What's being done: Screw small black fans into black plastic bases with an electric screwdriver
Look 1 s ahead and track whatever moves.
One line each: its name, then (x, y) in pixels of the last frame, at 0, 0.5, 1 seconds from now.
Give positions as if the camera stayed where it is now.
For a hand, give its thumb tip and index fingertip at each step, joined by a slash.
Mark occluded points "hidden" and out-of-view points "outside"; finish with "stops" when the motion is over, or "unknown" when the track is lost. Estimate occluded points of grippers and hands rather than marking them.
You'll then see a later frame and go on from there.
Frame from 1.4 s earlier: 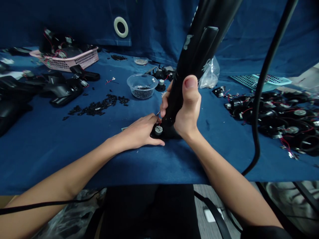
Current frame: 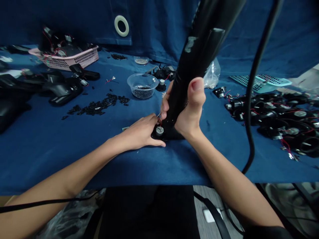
black electric screwdriver: (197, 56) (198, 101) hidden
black plastic base with fan: (166, 133) (167, 125) (163, 108)
left hand: (166, 144)/(163, 125) (159, 130)/(166, 109) (150, 102)/(148, 106)
right hand: (193, 75)/(169, 93) (191, 97)/(194, 100) (189, 96)/(173, 97)

